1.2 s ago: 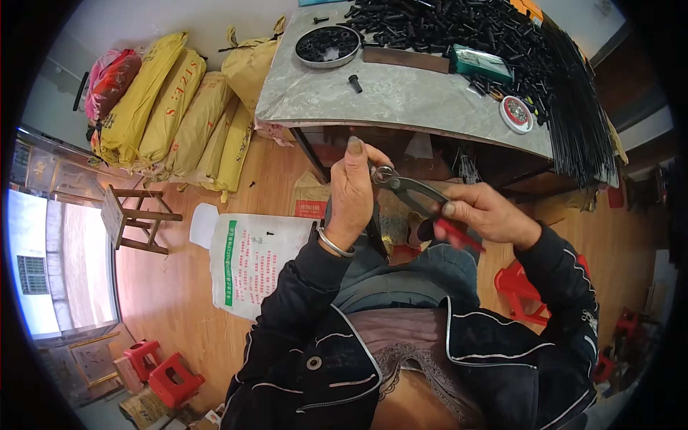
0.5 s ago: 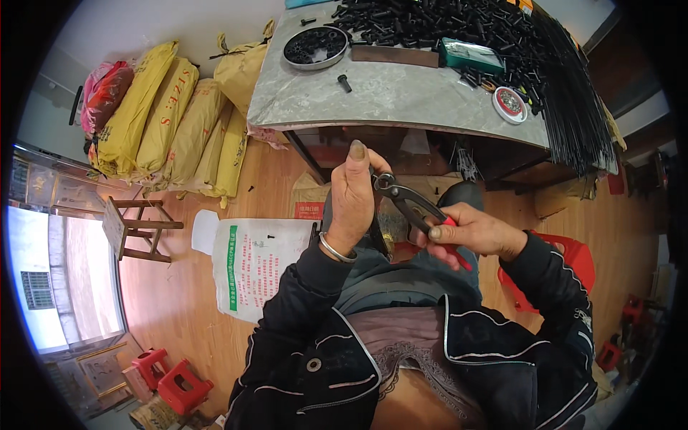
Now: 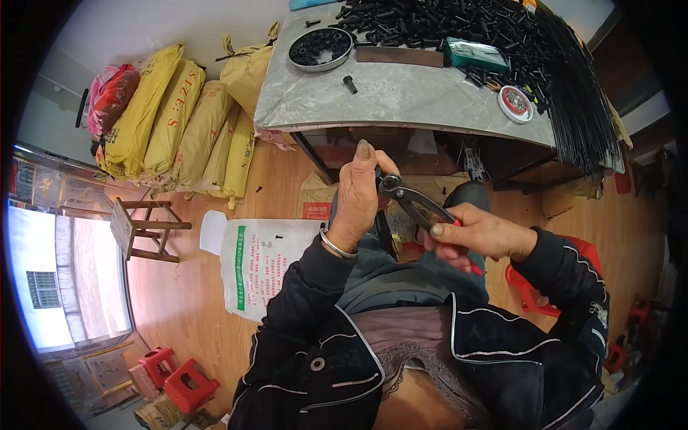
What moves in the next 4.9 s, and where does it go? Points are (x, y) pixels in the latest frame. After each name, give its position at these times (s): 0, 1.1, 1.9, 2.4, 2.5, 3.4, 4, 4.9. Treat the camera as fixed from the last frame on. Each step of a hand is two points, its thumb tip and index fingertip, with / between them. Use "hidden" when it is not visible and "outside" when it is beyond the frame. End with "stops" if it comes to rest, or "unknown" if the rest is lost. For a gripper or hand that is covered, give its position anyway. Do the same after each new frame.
black pincers with red handles: (426, 213) (504, 90) (448, 115) (384, 134) (385, 137) (389, 139) (390, 139) (369, 196)
bundle of black umbrella ribs with plastic hub: (383, 228) (409, 210) (389, 201) (369, 217) (371, 218) (374, 220) (374, 223) (366, 233)
left hand: (358, 140)/(393, 182) (351, 133)/(394, 163) (363, 171)/(389, 149) (342, 174)/(358, 147) (343, 173)/(361, 147) (356, 172)/(368, 147) (356, 173)/(368, 148) (328, 168)/(361, 165)
right hand: (432, 233)/(433, 251) (508, 98)/(513, 93) (438, 113)/(431, 131) (365, 151)/(369, 171) (365, 154)/(369, 171) (371, 157)/(372, 172) (370, 158)/(378, 178) (364, 209)/(357, 173)

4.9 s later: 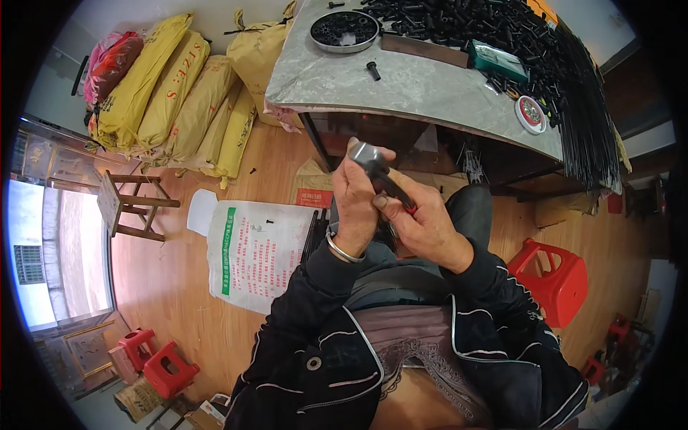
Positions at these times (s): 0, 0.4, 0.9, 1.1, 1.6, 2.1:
black pincers with red handles: (389, 188) (423, 152) (441, 208) (440, 218) (443, 202) (457, 204)
left hand: (351, 153)/(382, 155) (337, 135)/(385, 157) (367, 132)/(407, 175) (371, 130)/(414, 174) (371, 139)/(409, 180) (385, 135)/(414, 179)
right hand: (382, 201)/(378, 162) (411, 188)/(392, 167) (445, 241)/(428, 235) (445, 239)/(427, 234) (450, 231)/(455, 216) (466, 233)/(468, 231)

